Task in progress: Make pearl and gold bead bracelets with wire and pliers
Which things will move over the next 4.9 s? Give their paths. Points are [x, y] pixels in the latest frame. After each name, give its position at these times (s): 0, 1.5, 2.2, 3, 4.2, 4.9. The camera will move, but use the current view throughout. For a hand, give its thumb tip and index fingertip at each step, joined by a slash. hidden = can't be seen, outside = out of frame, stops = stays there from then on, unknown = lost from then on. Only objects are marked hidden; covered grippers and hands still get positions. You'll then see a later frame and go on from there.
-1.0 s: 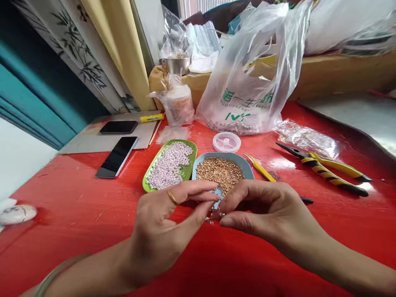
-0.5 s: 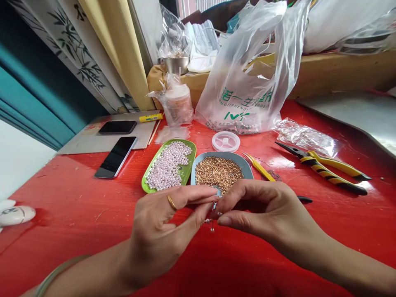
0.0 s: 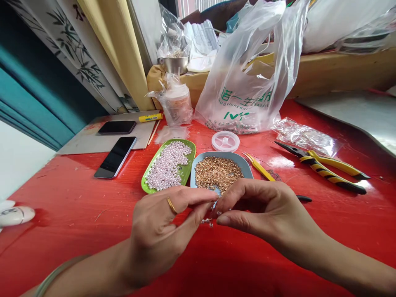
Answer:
pearl and gold bead bracelet: [212, 214] [220, 205] [222, 219] [220, 227] [220, 224] [227, 206]
black and red needle-nose pliers: [304, 199] [304, 199] [304, 199] [304, 199] [269, 229] [264, 214]
left hand: [207, 200]/[218, 199] [216, 210]/[230, 201] [226, 219]/[233, 218] [219, 218]/[230, 219] [218, 207]/[223, 203] [220, 203]/[231, 198]
right hand: [214, 219]/[221, 216] [216, 206]/[225, 182] [217, 223]/[209, 202] [213, 197]/[204, 178] [245, 228]/[219, 212] [259, 223]/[224, 211]

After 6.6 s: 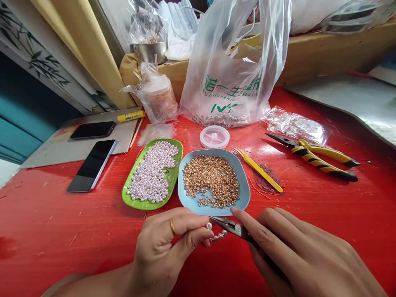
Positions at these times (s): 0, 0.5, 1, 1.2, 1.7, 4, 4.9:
black and red needle-nose pliers: [251, 238] [259, 237] [256, 250] [256, 250] [256, 251] hidden [250, 244]
left hand: [214, 231]/[220, 230] [207, 218]/[218, 212] [209, 221]/[220, 213] [209, 222]/[222, 212] [200, 224]/[198, 225] [205, 224]/[215, 224] [210, 226]/[205, 224]
right hand: [258, 236]/[233, 214] [255, 232]/[228, 219] [237, 256]/[225, 263] [238, 257]/[229, 265] [241, 261]/[228, 265] unknown

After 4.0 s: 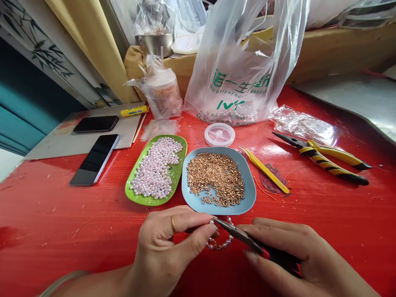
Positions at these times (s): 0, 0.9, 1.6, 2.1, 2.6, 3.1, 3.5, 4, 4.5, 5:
pearl and gold bead bracelet: [220, 235] [220, 235] [221, 216] [222, 214] [220, 212] [220, 212] [219, 233] [222, 233] [227, 222] [223, 227]
left hand: [211, 223]/[222, 224] [216, 225]/[211, 223] [210, 224]/[217, 212] [212, 225]/[219, 208] [209, 227]/[218, 206] [214, 226]/[207, 210] [217, 225]/[217, 229] [220, 235]/[222, 229] [214, 228]/[225, 214] [214, 229]/[224, 223]

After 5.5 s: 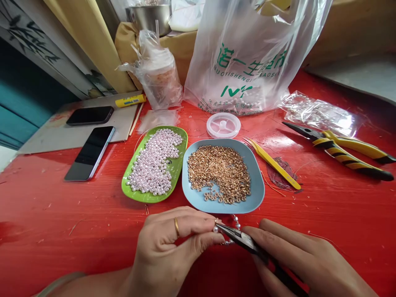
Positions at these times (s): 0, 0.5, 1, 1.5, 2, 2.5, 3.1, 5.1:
black and red needle-nose pliers: [266, 257] [270, 258] [271, 255] [269, 247] [273, 247] [272, 246] [272, 247] hidden
left hand: [224, 229]/[224, 231] [225, 240]/[223, 230] [218, 232]/[226, 231] [217, 226]/[224, 228] [218, 226]/[229, 226] [215, 225]/[225, 228] [217, 227]/[222, 227] [227, 232]/[231, 245]
right hand: [268, 247]/[236, 245] [275, 246]/[238, 246] [273, 243]/[235, 239] [271, 237]/[233, 231] [281, 243]/[242, 243] [276, 242]/[257, 267] [269, 241]/[258, 265] unknown

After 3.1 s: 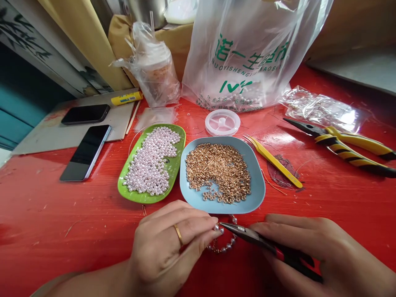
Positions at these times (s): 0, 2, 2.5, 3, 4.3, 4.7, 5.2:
pearl and gold bead bracelet: [223, 236] [229, 236] [226, 236] [224, 238] [223, 242] [227, 242] [231, 242]
black and red needle-nose pliers: [273, 248] hidden hidden [268, 266] [278, 259] [286, 259] [283, 263]
left hand: [215, 229]/[221, 229] [226, 234]/[230, 247] [218, 239]/[233, 237] [216, 239]/[225, 237] [217, 229]/[225, 224] [223, 243]/[236, 240] [223, 243]/[233, 242]

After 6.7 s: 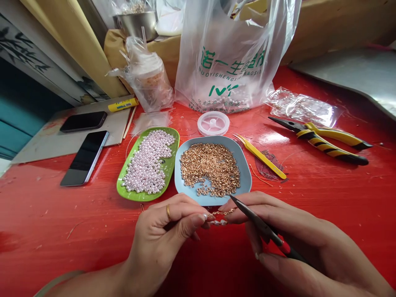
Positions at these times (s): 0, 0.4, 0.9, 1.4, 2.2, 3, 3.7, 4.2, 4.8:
pearl and gold bead bracelet: [220, 219] [220, 217] [221, 217] [221, 226] [212, 227] [209, 225] [217, 217] [221, 229] [228, 236]
black and red needle-nose pliers: [277, 239] [280, 238] [268, 230] [267, 227] hidden [260, 222] [251, 266] [269, 227] [265, 227]
left hand: [203, 216]/[214, 223] [202, 213]/[213, 219] [204, 220]/[217, 218] [204, 222]/[216, 220] [201, 216]/[212, 217] [197, 208]/[204, 210] [208, 223]/[212, 220] [214, 228]/[214, 228] [228, 257]/[224, 252]
right hand: [251, 244]/[224, 218] [254, 239]/[226, 214] [245, 235]/[221, 202] [247, 231]/[228, 198] unknown

